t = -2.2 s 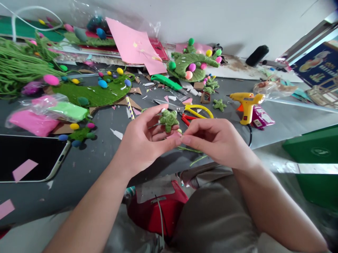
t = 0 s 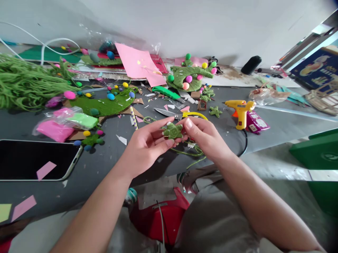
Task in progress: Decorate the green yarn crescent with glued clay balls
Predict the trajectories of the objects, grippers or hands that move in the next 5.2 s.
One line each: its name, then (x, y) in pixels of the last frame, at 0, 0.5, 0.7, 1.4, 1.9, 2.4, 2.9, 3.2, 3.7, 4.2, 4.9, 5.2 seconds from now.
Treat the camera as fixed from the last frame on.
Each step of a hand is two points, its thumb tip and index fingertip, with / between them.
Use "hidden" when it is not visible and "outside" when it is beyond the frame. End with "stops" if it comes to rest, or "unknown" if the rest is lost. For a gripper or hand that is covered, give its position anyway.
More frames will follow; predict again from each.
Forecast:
small green yarn star: (173, 131) (172, 132) (170, 133) (173, 134) (172, 133) (173, 131) (178, 123) (175, 123) (175, 120) (172, 122) (178, 124) (177, 125)
left hand: (180, 141)/(176, 119) (179, 142)/(176, 120) (180, 142)/(177, 120) (180, 143)/(178, 121) (178, 142)/(176, 119) (176, 141)/(176, 119) (177, 137)/(173, 130) (172, 129)/(168, 129) (168, 124)/(165, 125) (169, 128)/(167, 129) (175, 132)/(173, 134) (175, 130)/(173, 133)
right hand: (178, 125)/(176, 132) (174, 128)/(177, 133) (171, 129)/(178, 134) (174, 127)/(180, 134) (172, 130)/(176, 134) (179, 121)/(180, 133) (186, 115)/(183, 125) (182, 119)/(180, 128) (182, 119)/(180, 127) (178, 124)/(178, 131) (173, 129)/(182, 136) (179, 124)/(182, 136)

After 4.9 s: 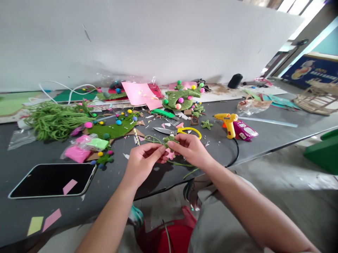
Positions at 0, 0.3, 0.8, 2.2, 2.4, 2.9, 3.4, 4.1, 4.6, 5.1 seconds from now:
left hand: (168, 147)/(168, 149) (168, 146)/(167, 148) (165, 144)/(164, 146) (156, 147)/(160, 150) (153, 144)/(158, 148) (167, 151)/(165, 158) (169, 156)/(164, 158) (158, 145)/(158, 156) (158, 146)/(158, 151) (158, 147)/(157, 142)
right hand: (166, 145)/(175, 150) (170, 141)/(175, 149) (169, 142)/(173, 147) (208, 136)/(206, 141) (206, 137)/(205, 143) (173, 155)/(171, 153) (165, 158)/(173, 162) (180, 99)/(180, 101) unknown

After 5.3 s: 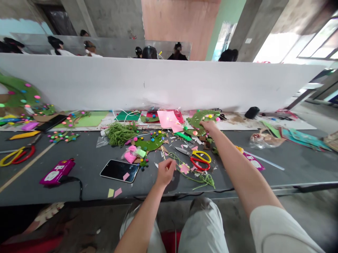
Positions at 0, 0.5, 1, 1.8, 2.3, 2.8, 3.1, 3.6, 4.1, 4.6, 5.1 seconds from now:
green yarn crescent: (198, 119) (178, 134) (177, 138) (174, 138) (172, 139) (172, 139) (173, 135) (173, 135) (159, 125) (152, 126) (157, 128)
red and yellow scissors: (193, 156) (193, 156) (193, 156) (193, 156) (193, 156) (193, 156) (193, 156) (193, 156) (193, 156) (192, 155) (197, 132)
left hand: (177, 161)/(175, 156) (167, 132)/(173, 136) (170, 130)/(181, 132) (167, 132)/(179, 134) (165, 133)/(176, 135) (165, 133)/(175, 133) (176, 137)/(177, 136) (180, 141)/(178, 139) (163, 129)/(163, 129) (153, 128)/(155, 126) (160, 129)/(162, 130)
right hand: (198, 121)/(199, 122) (185, 143)/(187, 145) (187, 148)/(190, 150) (189, 136)/(192, 140) (196, 130)/(193, 135) (197, 131)/(192, 133) (193, 135)/(185, 137) (187, 140)/(181, 139) (195, 132)/(196, 141) (200, 162)/(199, 159) (197, 142)/(200, 137)

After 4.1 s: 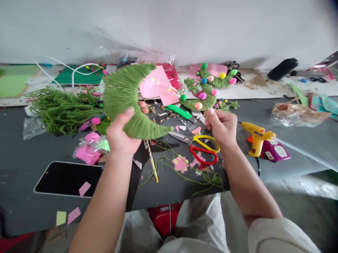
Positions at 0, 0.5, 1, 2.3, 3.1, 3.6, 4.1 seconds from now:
green yarn crescent: (121, 98) (103, 98) (120, 105) (112, 102) (113, 100) (109, 99) (106, 102)
red and yellow scissors: (193, 144) (193, 143) (210, 109) (118, 112) (115, 112) (111, 111) (105, 113)
yellow patterned pencil: (153, 163) (153, 163) (153, 163) (153, 163) (153, 163) (153, 163) (146, 148)
pink and yellow paper flower: (181, 164) (181, 164) (181, 164) (181, 164) (195, 144) (201, 136) (210, 127)
left hand: (135, 107)/(137, 105) (108, 105)/(115, 98) (128, 107)/(135, 107) (107, 107)/(121, 107) (105, 107)/(117, 109) (98, 107)/(106, 105) (92, 108)/(102, 108)
right hand: (205, 111)/(204, 126) (204, 154)/(203, 148) (207, 130)/(213, 118) (206, 118)/(206, 122) (207, 138)/(198, 130) (208, 144)/(203, 133) (144, 176)/(144, 170)

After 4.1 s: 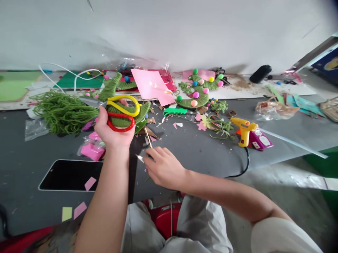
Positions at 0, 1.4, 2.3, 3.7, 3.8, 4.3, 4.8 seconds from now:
green yarn crescent: (112, 100) (96, 98) (106, 102) (108, 104) stops
red and yellow scissors: (110, 110) (95, 109) (102, 109) (105, 109) stops
yellow patterned pencil: (148, 141) (144, 163) (180, 126) (169, 125) (163, 147) (166, 122) (172, 117)
curved brown cardboard scrap: (152, 134) (152, 134) (161, 133) hidden hidden hidden hidden
left hand: (99, 105)/(110, 104) (79, 104)/(90, 94) (91, 104)/(98, 102) (94, 104)/(102, 103) (94, 104)/(104, 103) (98, 105)/(108, 103) (98, 104)/(107, 103)
right hand: (147, 167)/(146, 163) (157, 170)/(157, 170) (191, 126)/(188, 128) (180, 126)/(177, 127) (178, 144)/(172, 145) (177, 122)/(174, 124) (182, 120)/(179, 122)

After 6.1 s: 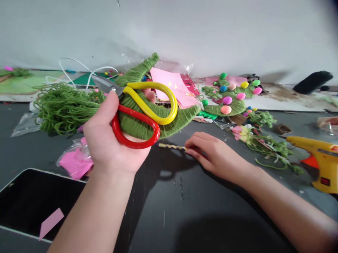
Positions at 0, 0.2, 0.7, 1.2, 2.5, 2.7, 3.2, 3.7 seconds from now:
green yarn crescent: (136, 107) (144, 105) (152, 108) (156, 112) (175, 118) (180, 121) (132, 107) (108, 85)
red and yellow scissors: (132, 105) (138, 107) (151, 110) (152, 113) (175, 124) (184, 127) (230, 100) (202, 156)
yellow patterned pencil: (173, 147) (197, 133) (207, 134) (227, 138) stops
left hand: (111, 91)/(125, 79) (121, 90)/(138, 86) (139, 98)/(155, 96) (144, 102)/(160, 102) (175, 112)/(179, 114) (191, 118)/(189, 118) (112, 90)/(136, 89) (85, 78)/(114, 66)
right hand: (191, 148)/(189, 151) (202, 133)/(200, 136) (208, 130)/(200, 143) (242, 101)/(249, 124) (202, 141)/(195, 140) (200, 138)/(199, 145) (259, 98)/(244, 111) (218, 140)/(215, 149)

